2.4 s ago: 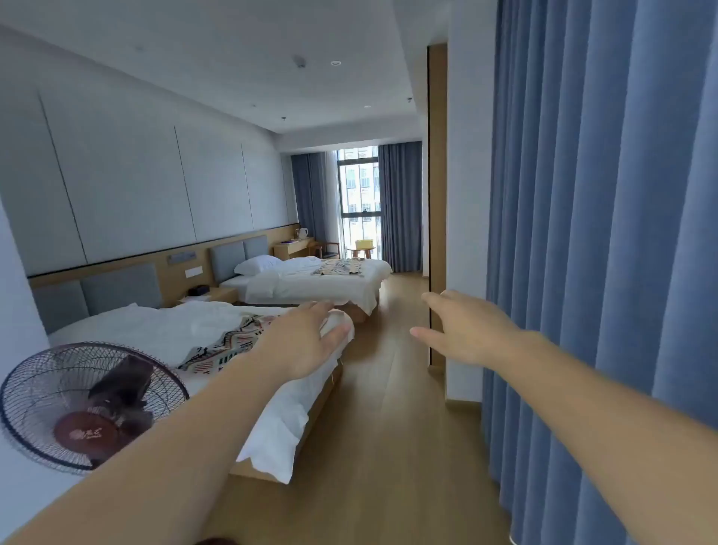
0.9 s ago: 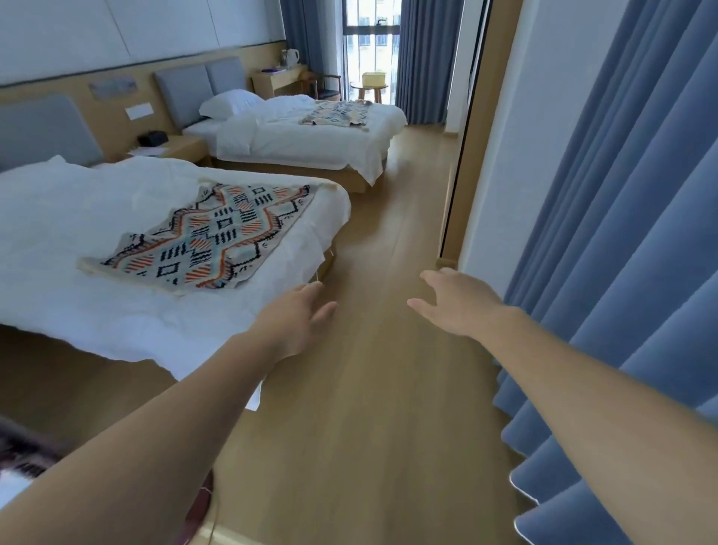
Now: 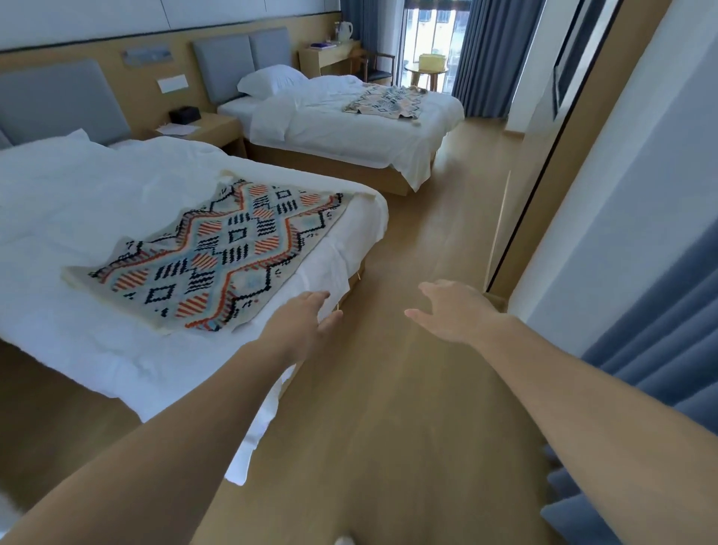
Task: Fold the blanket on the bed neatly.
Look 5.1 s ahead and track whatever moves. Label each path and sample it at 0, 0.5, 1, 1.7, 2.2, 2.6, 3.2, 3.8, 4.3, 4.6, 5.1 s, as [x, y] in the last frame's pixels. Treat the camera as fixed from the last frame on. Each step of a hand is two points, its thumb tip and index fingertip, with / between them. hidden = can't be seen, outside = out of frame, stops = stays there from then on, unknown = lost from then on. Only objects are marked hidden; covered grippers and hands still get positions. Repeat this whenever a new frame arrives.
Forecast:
patterned knit blanket with tassels: [219, 249] [219, 249] [219, 249] [219, 249] [219, 249] [219, 249] [219, 249] [219, 249] [219, 249] [236, 237] [233, 227]
left hand: [340, 312]/[326, 289] [344, 234]/[333, 223] [373, 192]/[359, 188] [316, 165]/[305, 166] [288, 161]/[276, 163] [280, 157]/[268, 161] [259, 181]/[247, 182] [250, 207]/[238, 205] [249, 212]/[237, 208] [249, 210]/[236, 206] [237, 190]/[226, 176]
right hand: [409, 311]/[425, 295] [397, 228]/[408, 225] [416, 173]/[417, 171] [348, 151]/[349, 153] [310, 144]/[312, 146] [295, 143]/[292, 145] [275, 165]/[270, 165] [248, 198]/[241, 192] [232, 189]/[226, 186] [246, 179]/[245, 179] [276, 169]/[273, 173]

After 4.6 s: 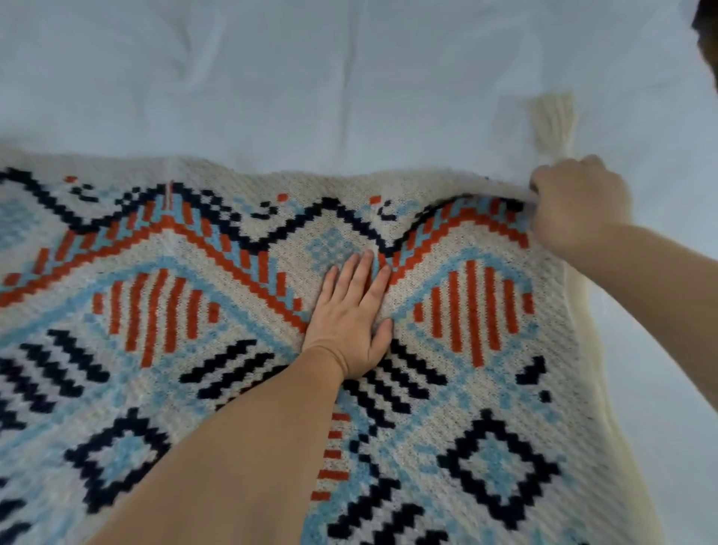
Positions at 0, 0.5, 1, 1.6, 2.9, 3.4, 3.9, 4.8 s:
patterned knit blanket with tassels: [168, 410] [147, 404] [123, 496] outside [192, 498] [192, 498] [192, 498] [190, 455]
left hand: [388, 313]/[380, 260] [347, 292]/[382, 189] outside outside unknown
right hand: [544, 202]/[547, 192] [688, 401]/[638, 375] outside outside unknown

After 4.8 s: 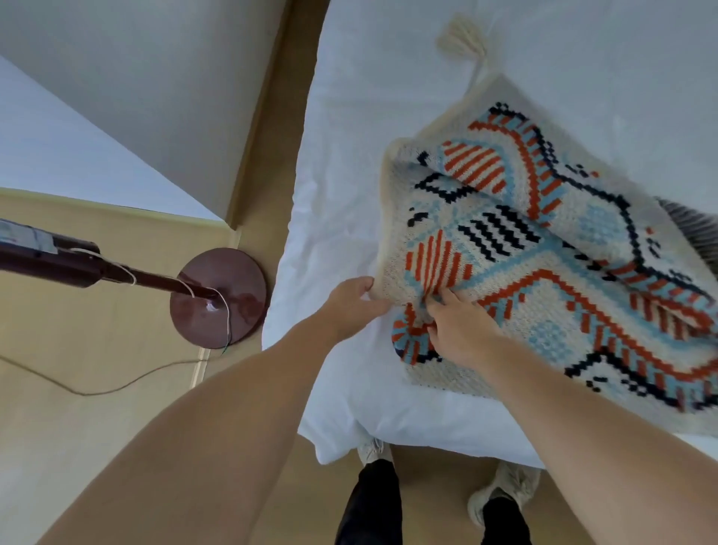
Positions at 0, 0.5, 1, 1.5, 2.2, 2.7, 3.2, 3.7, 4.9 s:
patterned knit blanket with tassels: [572, 270] [580, 269] [579, 268] [574, 265] [571, 285] [613, 300] [603, 296] [588, 301] [617, 319]
left hand: [393, 301]/[385, 300] [381, 314]/[383, 306] [364, 349]/[367, 337] [341, 329]/[327, 314] [478, 225]/[476, 204] [512, 168]/[527, 168] [444, 264]/[438, 263] [358, 369]/[360, 363] [657, 401]/[668, 367]
right hand: [429, 321]/[425, 289] [423, 335]/[408, 291] [451, 334]/[418, 287] [515, 242]/[511, 228] [603, 193]/[611, 175] [583, 221]/[557, 205] [543, 276]/[515, 271] [502, 380]/[480, 364] outside

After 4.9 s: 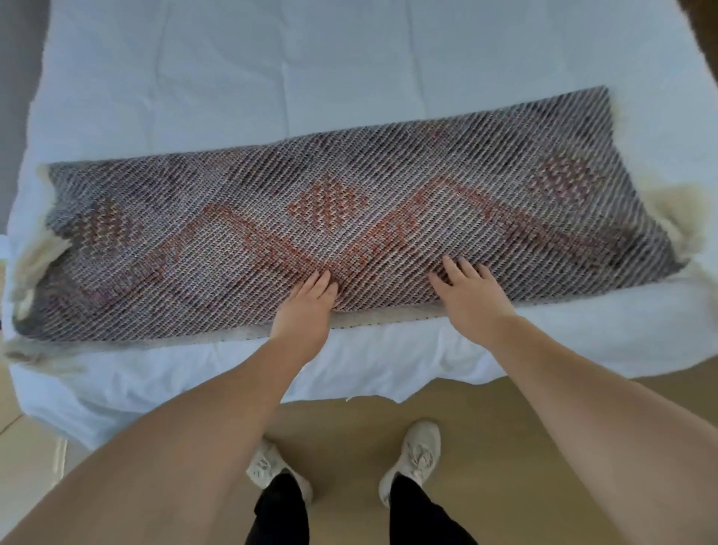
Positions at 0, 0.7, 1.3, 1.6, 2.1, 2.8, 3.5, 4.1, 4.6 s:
patterned knit blanket with tassels: [342, 230] [342, 230] [342, 230] [342, 230] [332, 235] [290, 224] [220, 220] [160, 261] [162, 266]
left hand: [319, 304]/[333, 271] [481, 263]/[473, 228] [676, 220]/[617, 191] [662, 243]/[618, 189] [633, 221]/[620, 208] [281, 314]/[284, 314] outside outside [0, 320]/[25, 304]
right hand: [453, 296]/[430, 265] [509, 243]/[514, 204] [654, 162]/[645, 127] [611, 96]/[604, 69] [644, 27]/[631, 38] outside outside outside [47, 147]/[50, 148]

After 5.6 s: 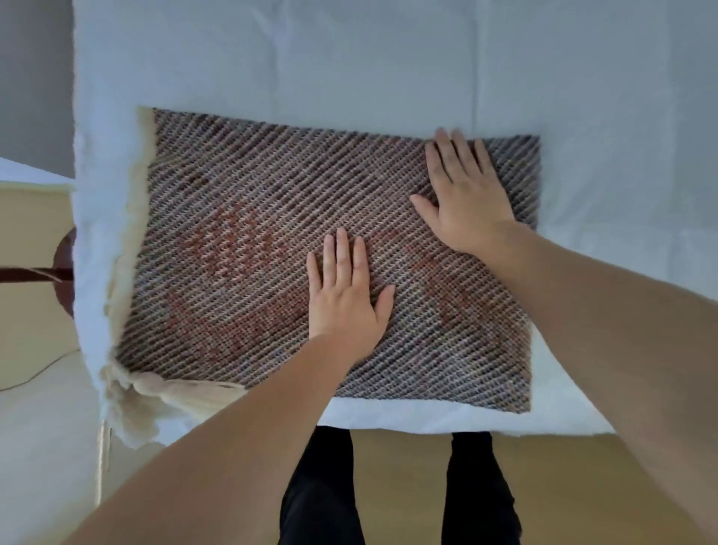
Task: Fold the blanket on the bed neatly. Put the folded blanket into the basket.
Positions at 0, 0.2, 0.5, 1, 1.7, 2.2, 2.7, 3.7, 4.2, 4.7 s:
patterned knit blanket with tassels: [331, 258] [331, 258] [331, 258] [331, 258] [325, 273] [254, 278] [243, 261] [229, 262] stops
left hand: [390, 281]/[354, 234] [458, 298]/[422, 246] [428, 315]/[401, 265] [455, 352]/[430, 299] [518, 355]/[461, 294] [258, 353]/[226, 308] [108, 316]/[123, 312] [193, 174]/[174, 127] [183, 265]/[155, 215] [151, 297]/[97, 265]
right hand: [415, 193]/[435, 142] [473, 190]/[500, 142] [471, 267]/[497, 223] [483, 395]/[495, 359] [482, 207]/[476, 190] [234, 162]/[263, 149] [138, 157]/[168, 155] [270, 181]/[306, 138] [243, 300]/[296, 260] [263, 378]/[298, 324]

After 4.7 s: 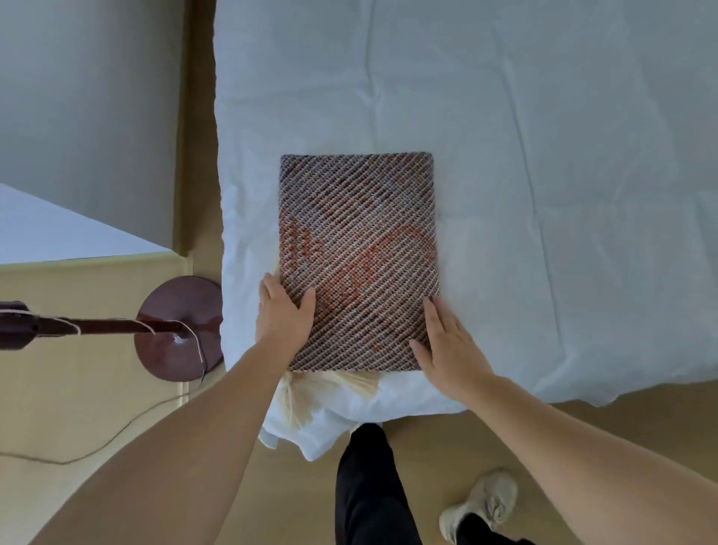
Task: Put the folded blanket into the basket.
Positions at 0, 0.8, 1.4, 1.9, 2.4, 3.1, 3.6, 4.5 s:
patterned knit blanket with tassels: [358, 261] [423, 254] hidden hidden hidden hidden hidden hidden
left hand: [313, 287]/[264, 271] [392, 191]/[368, 190] unknown
right hand: [410, 337]/[427, 294] [491, 215]/[485, 226] unknown

